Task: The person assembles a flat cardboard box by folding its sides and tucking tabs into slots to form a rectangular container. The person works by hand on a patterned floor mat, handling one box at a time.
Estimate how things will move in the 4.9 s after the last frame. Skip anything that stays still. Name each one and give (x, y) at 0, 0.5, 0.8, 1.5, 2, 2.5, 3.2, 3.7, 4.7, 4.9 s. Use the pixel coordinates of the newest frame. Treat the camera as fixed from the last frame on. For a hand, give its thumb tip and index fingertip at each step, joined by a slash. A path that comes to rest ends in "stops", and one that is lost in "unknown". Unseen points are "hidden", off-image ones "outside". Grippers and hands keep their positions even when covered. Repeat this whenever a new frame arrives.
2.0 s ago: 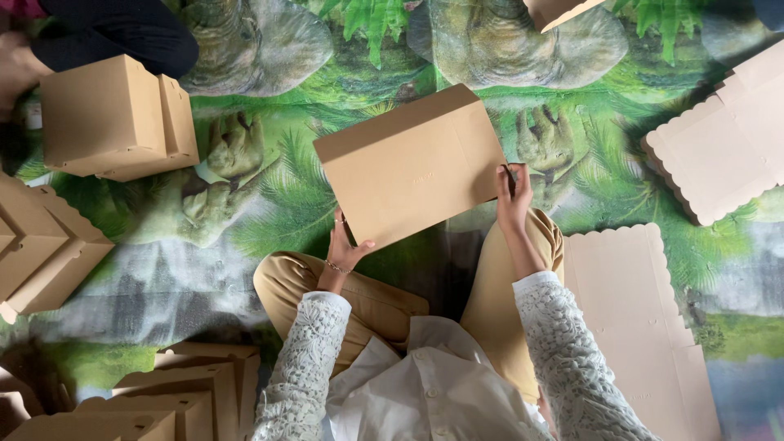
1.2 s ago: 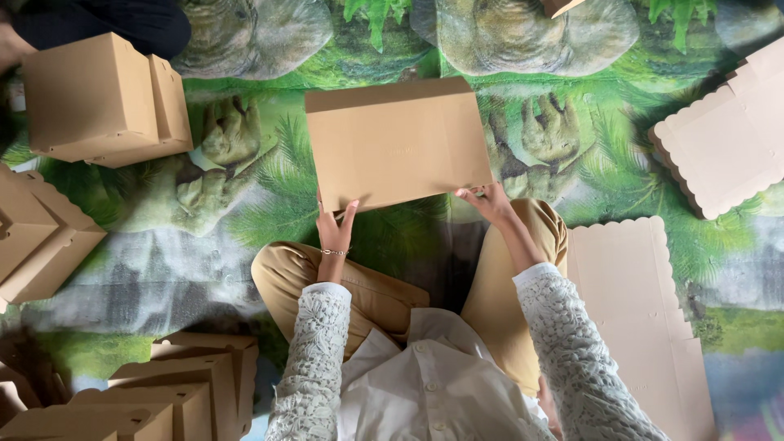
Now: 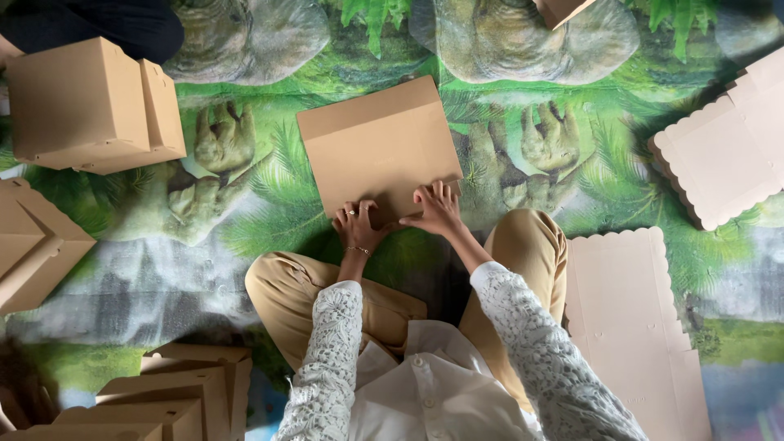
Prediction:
brown cardboard box blank with scalloped edges: (380, 151) (380, 154) (383, 155) (386, 160) (346, 119) (317, 171) (326, 182) stops
left hand: (393, 228)/(373, 208) (386, 233)/(371, 214) (366, 240)/(350, 214) (344, 203)/(308, 192) (323, 181)/(309, 174) (365, 227)/(371, 224) (370, 236)/(380, 218) (373, 214)/(372, 205) (367, 206)/(360, 197) (365, 208)/(361, 206)
right hand: (405, 223)/(420, 202) (418, 222)/(420, 204) (453, 213)/(466, 189) (469, 208)/(469, 198) (484, 195)/(479, 198) (449, 209)/(439, 198) (442, 211)/(427, 203) (442, 206)/(441, 206) (442, 187)/(460, 184) (441, 190)/(458, 174)

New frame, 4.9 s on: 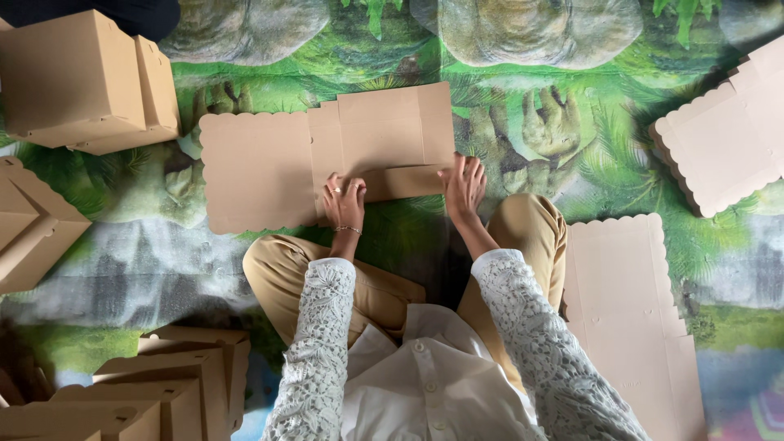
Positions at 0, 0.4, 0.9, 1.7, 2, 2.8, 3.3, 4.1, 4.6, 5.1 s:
brown cardboard box blank with scalloped edges: (328, 160) (330, 159) (330, 159) (327, 157) (328, 156) (368, 156) (374, 157) (373, 149) stops
left hand: (364, 190)/(360, 187) (391, 198)/(376, 186) (382, 197)/(373, 185) (360, 197)/(350, 191) (358, 197)/(343, 190) (368, 207)/(374, 205) (384, 228)/(379, 204) (375, 192)/(371, 192) (368, 201)/(352, 182) (366, 199)/(350, 188)
right hand: (441, 172)/(458, 155) (411, 196)/(425, 177) (410, 199)/(412, 182) (437, 185)/(443, 179) (439, 192)/(446, 176) (420, 187)/(409, 181) (409, 227)/(410, 201) (393, 200)/(392, 191) (388, 190)/(393, 177) (390, 188)/(384, 184)

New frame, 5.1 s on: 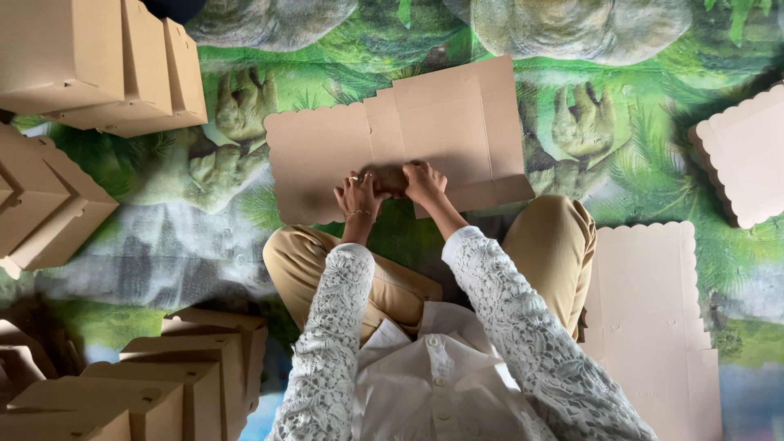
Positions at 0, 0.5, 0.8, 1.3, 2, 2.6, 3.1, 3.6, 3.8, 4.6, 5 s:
brown cardboard box blank with scalloped edges: (397, 143) (398, 143) (398, 145) (443, 133) (445, 132) (443, 131) (443, 130) (443, 131) (441, 132) (442, 130) (440, 125)
left hand: (388, 195)/(373, 184) (383, 194)/(373, 187) (386, 198)/(371, 188) (392, 200)/(392, 184) (390, 189)/(387, 188) (380, 173)/(378, 169) (385, 195)/(377, 179) (378, 190)/(371, 180) (379, 192)/(363, 181) (340, 195)/(324, 182) (346, 201)/(321, 185)
right hand: (413, 185)/(408, 181) (416, 192)/(411, 179) (407, 191)/(404, 165) (462, 193)/(456, 189) (416, 188)/(413, 187) (415, 181)/(408, 172) (405, 192)/(402, 175) (407, 188)/(402, 173) (408, 187)/(403, 176) (426, 179)/(423, 165) (389, 193)/(374, 182)

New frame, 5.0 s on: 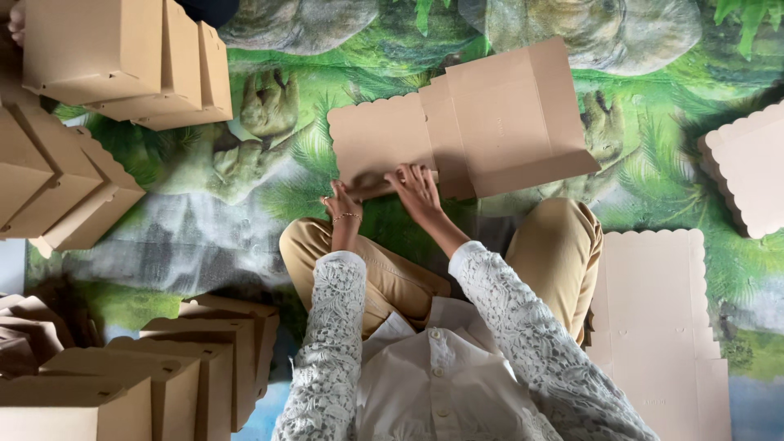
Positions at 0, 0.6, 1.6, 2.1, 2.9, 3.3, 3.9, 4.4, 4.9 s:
brown cardboard box blank with scalloped edges: (456, 127) (479, 115) (479, 121) (482, 116) (477, 126) (464, 131) (397, 111) (403, 113) (403, 98)
left hand: (361, 199)/(337, 182) (379, 203)/(377, 180) (376, 186)/(372, 181) (380, 196)/(369, 183) (375, 180)/(357, 177) (381, 186)/(375, 184) (427, 242)/(427, 237) (406, 221)/(410, 216) (415, 194)/(412, 190)
right hand: (404, 191)/(390, 179) (408, 191)/(400, 192) (398, 193)/(394, 183) (402, 189)/(396, 170) (402, 221)/(401, 224) (415, 255)/(421, 240) (442, 221)/(439, 213) (456, 212)/(447, 211) (440, 194)/(447, 182)

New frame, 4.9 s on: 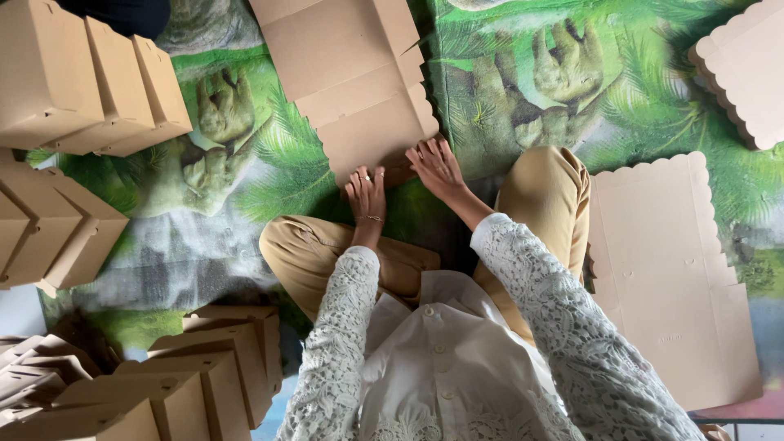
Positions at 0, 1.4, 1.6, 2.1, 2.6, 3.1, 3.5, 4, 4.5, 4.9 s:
brown cardboard box blank with scalloped edges: (347, 74) (348, 73) (351, 70) (352, 78) (347, 79) (346, 117) (341, 129) (331, 159) (333, 154) (332, 151)
left hand: (381, 173)/(378, 169) (383, 189)/(372, 173) (381, 188)/(366, 175) (370, 198)/(354, 179) (371, 198)/(361, 185) (364, 212)/(362, 167) (341, 173)/(364, 146) (375, 197)/(387, 179) (385, 194)/(395, 189) (388, 187)/(387, 179)
right hand: (409, 167)/(412, 154) (407, 169)/(408, 159) (432, 141)/(445, 117) (440, 167)/(459, 137) (394, 194)/(385, 183) (416, 183)/(399, 198) (453, 175)/(434, 184) (455, 184)/(432, 163) (446, 188)/(438, 180) (442, 172)/(428, 163)

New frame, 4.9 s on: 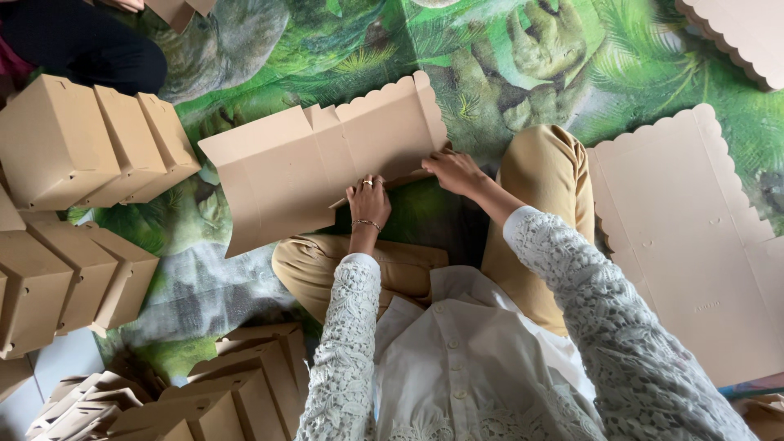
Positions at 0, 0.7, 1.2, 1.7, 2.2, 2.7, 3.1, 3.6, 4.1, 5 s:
left hand: (383, 190)/(381, 182) (385, 176)/(374, 170) (387, 170)/(378, 165) (398, 196)/(390, 171) (374, 174)/(381, 177) (385, 183)/(377, 171) (379, 184)/(367, 178) (368, 186)/(351, 181) (369, 184)/(352, 179) (363, 190)/(350, 191)
right hand: (434, 167)/(418, 160) (419, 155)/(418, 150) (410, 167)/(407, 153) (411, 163)/(405, 159) (405, 166)/(404, 157) (413, 167)/(402, 159) (417, 166)/(419, 150) (436, 163)/(441, 135) (431, 163)/(439, 126) (438, 158)/(442, 142)

